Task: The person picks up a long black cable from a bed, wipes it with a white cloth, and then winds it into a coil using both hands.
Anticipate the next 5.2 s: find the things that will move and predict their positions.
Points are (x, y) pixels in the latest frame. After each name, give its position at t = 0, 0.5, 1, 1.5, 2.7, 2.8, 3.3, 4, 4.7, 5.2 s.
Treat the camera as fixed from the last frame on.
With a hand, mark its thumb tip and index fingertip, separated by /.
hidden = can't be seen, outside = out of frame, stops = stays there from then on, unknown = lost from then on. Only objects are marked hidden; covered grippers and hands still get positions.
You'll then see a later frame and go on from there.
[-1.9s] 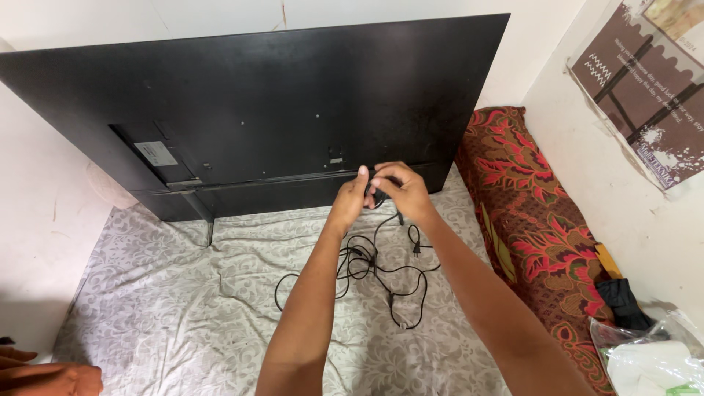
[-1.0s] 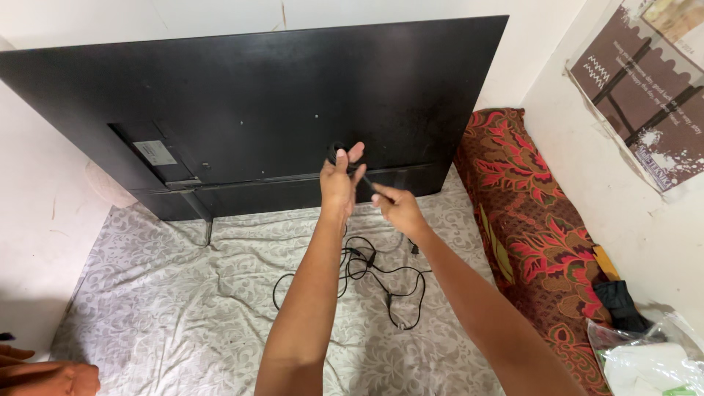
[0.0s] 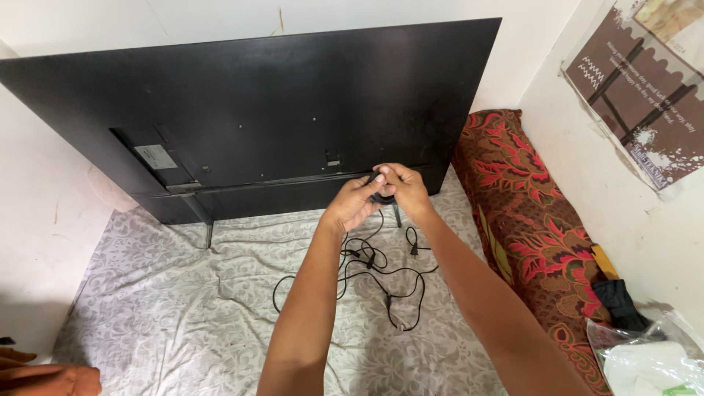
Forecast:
black coiled cable: (382, 194) (347, 160) (374, 197) (379, 188) (379, 197) (380, 199) (388, 188) (351, 163) (389, 198) (388, 182)
left hand: (381, 174)/(392, 180) (344, 154)/(351, 156) (363, 168)/(368, 199) (369, 172)/(382, 179) (363, 168)/(377, 196) (361, 165)/(379, 196) (381, 185)/(389, 192) (356, 155)/(362, 164) (381, 176)/(383, 196) (395, 181)/(399, 189)
right hand: (384, 167)/(375, 169) (366, 193)/(360, 188) (368, 186)/(373, 182) (384, 163)/(375, 171) (373, 182)/(372, 172) (378, 176)/(372, 171) (397, 165)/(389, 177) (378, 185)/(369, 189) (388, 176)/(386, 164) (395, 166)/(387, 168)

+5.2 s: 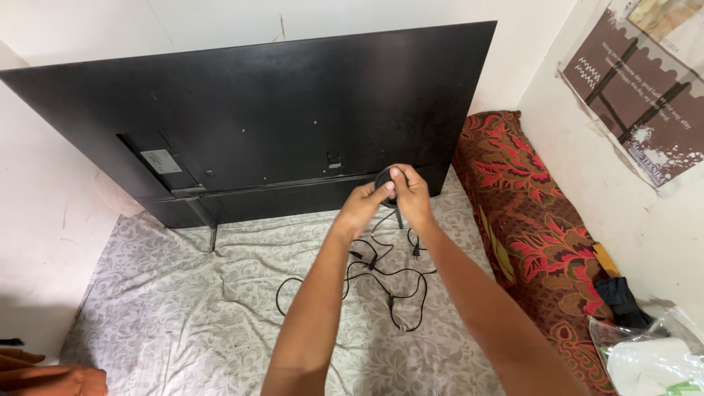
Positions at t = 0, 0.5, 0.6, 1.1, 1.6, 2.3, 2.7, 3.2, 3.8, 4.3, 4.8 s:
black coiled cable: (386, 184) (351, 160) (340, 159) (380, 198) (389, 184) (374, 170) (361, 173) (382, 201) (399, 191) (374, 174) (369, 175)
left hand: (393, 183)/(397, 191) (348, 152)/(353, 156) (352, 155)/(352, 160) (368, 169)/(379, 196) (386, 183)/(393, 185) (365, 167)/(370, 172) (375, 175)/(359, 173) (381, 182)/(382, 190) (393, 173)/(397, 180) (353, 162)/(368, 171) (350, 167)/(365, 177)
right hand: (393, 168)/(385, 170) (375, 199)/(372, 189) (367, 210)/(365, 195) (375, 183)/(378, 178) (395, 164)/(391, 166) (393, 186)/(385, 180) (370, 211)/(368, 202) (380, 194)/(388, 181) (408, 170)/(397, 172) (391, 195)/(389, 195) (399, 179)/(395, 179)

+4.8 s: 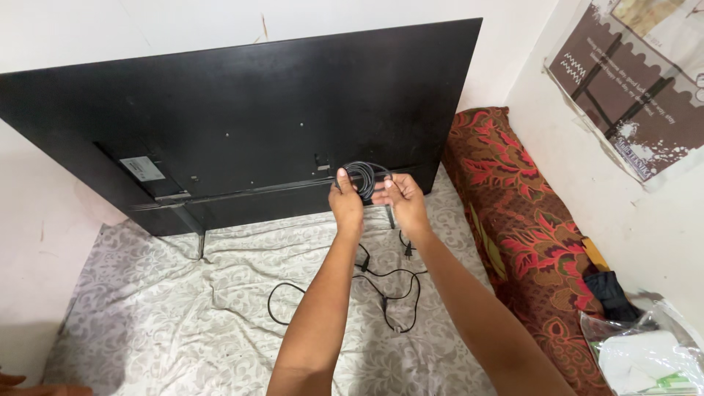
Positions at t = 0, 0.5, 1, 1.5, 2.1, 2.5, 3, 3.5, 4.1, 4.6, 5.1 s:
black coiled cable: (360, 178) (367, 180) (370, 180) (366, 178) (370, 177) (348, 180) (370, 187) (377, 180) (375, 183) (369, 179) (360, 181)
left hand: (340, 170)/(356, 180) (342, 174)/(360, 182) (347, 174)/(365, 179) (351, 171)/(363, 182) (361, 166)/(355, 178) (327, 172)/(348, 182) (359, 176)/(362, 185) (363, 167)/(362, 176) (362, 169)/(364, 180) (365, 172)/(355, 177) (342, 177)/(359, 181)
right hand: (389, 181)/(386, 181) (393, 182)/(390, 176) (392, 182)/(391, 178) (382, 198)/(376, 192) (371, 203)/(369, 191) (383, 192)/(376, 194) (385, 186)/(384, 190) (393, 176)/(380, 180) (388, 176)/(379, 180) (372, 195)/(374, 175) (376, 190)/(376, 184)

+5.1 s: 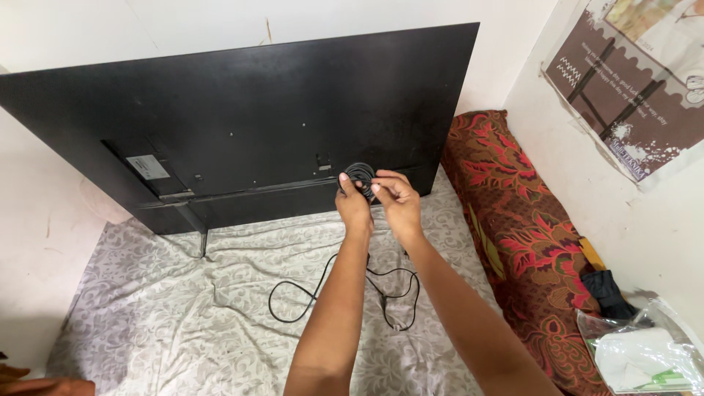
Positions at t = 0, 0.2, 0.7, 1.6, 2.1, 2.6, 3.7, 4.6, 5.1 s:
black coiled cable: (360, 179) (371, 179) (383, 190) (422, 202) (441, 203) (452, 206) (507, 247) (582, 310) (596, 314)
left hand: (342, 176)/(358, 180) (361, 177)/(365, 179) (378, 170)/(378, 174) (418, 180)/(413, 179) (443, 182)/(439, 182) (433, 183)/(442, 188) (478, 225)/(497, 233) (548, 280)/(567, 287) (561, 285)/(574, 296)
right hand: (375, 187)/(375, 182) (392, 180)/(388, 177) (402, 186)/(404, 183) (442, 200)/(428, 195) (460, 205)/(442, 198) (476, 211)/(461, 198) (534, 267)/(526, 254) (613, 336)/(602, 318) (628, 343)/(619, 325)

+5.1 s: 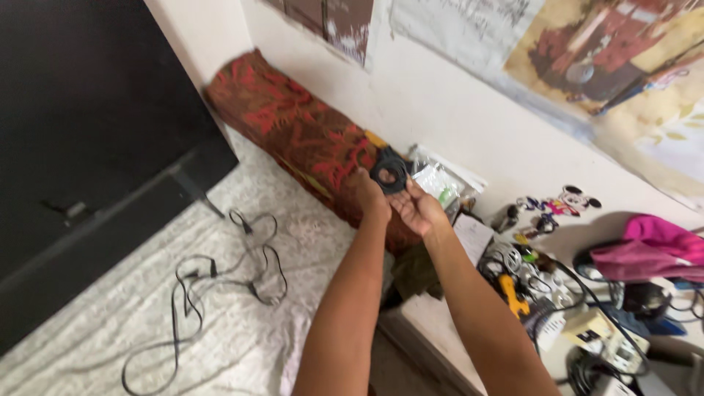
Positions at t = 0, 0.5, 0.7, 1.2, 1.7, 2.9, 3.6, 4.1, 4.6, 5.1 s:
black coiled cable: (388, 174) (392, 185) (396, 189) (437, 212) (487, 243) (453, 286) (446, 287) (450, 294) stops
left hand: (359, 169)/(375, 170) (366, 180)/(384, 179) (372, 179)/(392, 181) (414, 199)/(431, 201) (460, 223)/(472, 226) (440, 282)/(437, 279) (428, 262)/(429, 271) (351, 232)/(341, 237) (257, 238)/(254, 235) (181, 256)/(200, 254)
right hand: (410, 180)/(400, 172) (412, 193)/(402, 189) (416, 196)/(407, 190) (457, 220)/(446, 210) (505, 252)/(493, 244) (466, 294)/(461, 292) (459, 269)/(454, 282) (382, 231)/(388, 228) (292, 231)/(299, 224) (211, 247)/(226, 249)

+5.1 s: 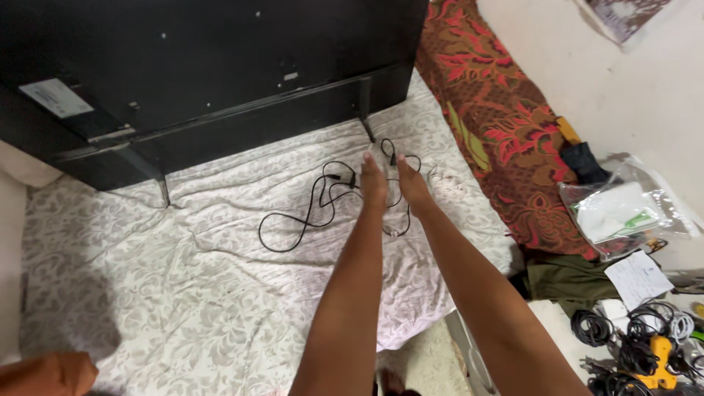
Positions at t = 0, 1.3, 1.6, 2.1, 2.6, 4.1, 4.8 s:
black power cord with plug: (328, 196) (335, 198) (335, 205) (339, 206) (308, 193) (247, 193) (228, 164)
left hand: (367, 152)/(368, 160) (308, 164)/(322, 179) (304, 169)/(318, 184) (302, 168)/(315, 183) (257, 164)/(279, 159) (85, 127)/(102, 127) (115, 120)/(141, 121)
right hand: (401, 156)/(397, 166) (322, 153)/(325, 168) (319, 161)/(324, 172) (320, 165)/(324, 176) (268, 151)/(268, 145) (163, 187)/(155, 181) (131, 126)/(131, 126)

